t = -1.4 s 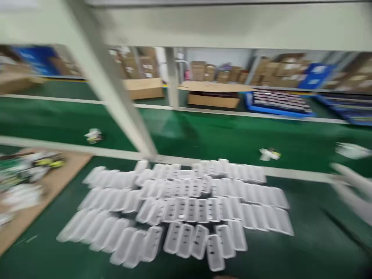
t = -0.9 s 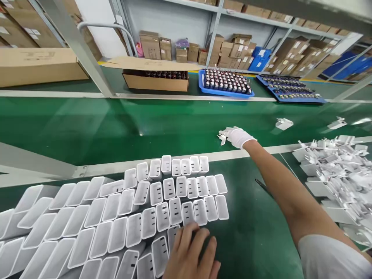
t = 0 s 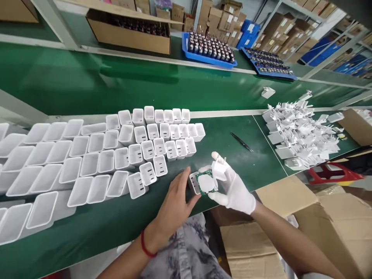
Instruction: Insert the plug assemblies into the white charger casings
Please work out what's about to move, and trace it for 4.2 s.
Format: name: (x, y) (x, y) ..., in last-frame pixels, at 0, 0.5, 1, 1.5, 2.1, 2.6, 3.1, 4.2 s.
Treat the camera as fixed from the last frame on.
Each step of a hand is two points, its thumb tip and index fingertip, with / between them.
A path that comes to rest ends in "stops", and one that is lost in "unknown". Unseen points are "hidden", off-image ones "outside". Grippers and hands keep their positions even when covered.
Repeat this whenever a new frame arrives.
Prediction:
white plug assembly with circuit board: (210, 177) (204, 173) (199, 171) (199, 173) (192, 176) (195, 174) (204, 167) (208, 165)
white charger casing: (195, 184) (195, 181) (196, 180) (196, 179) (195, 186) (199, 184) (219, 173) (215, 166)
left hand: (196, 193)/(191, 171) (195, 189)/(192, 168) (195, 189)/(193, 168) (194, 188)/(194, 167) (193, 186)/(194, 168) (193, 194)/(194, 168) (174, 224)/(178, 205) (171, 220)/(177, 205)
right hand: (210, 195)/(212, 156) (204, 188)/(201, 158) (201, 186)/(198, 156) (202, 185)/(199, 156) (200, 191)/(198, 157) (199, 187)/(195, 171) (204, 173)/(203, 156) (216, 160)/(215, 154)

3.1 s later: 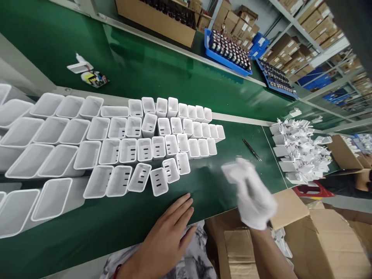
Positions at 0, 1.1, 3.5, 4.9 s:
white plug assembly with circuit board: (234, 170) (232, 162) (259, 106) (259, 106)
white charger casing: (241, 178) (237, 163) (259, 110) (259, 110)
white plug assembly with circuit board: (88, 74) (88, 74) hidden (210, 190)
white charger casing: (171, 170) (171, 170) (173, 167) (199, 189)
left hand: (194, 226)/(196, 206) (188, 220)/(195, 206) (178, 176)/(173, 177) (197, 198)/(201, 175)
right hand: (226, 176)/(233, 159) (236, 165)/(232, 158) unknown

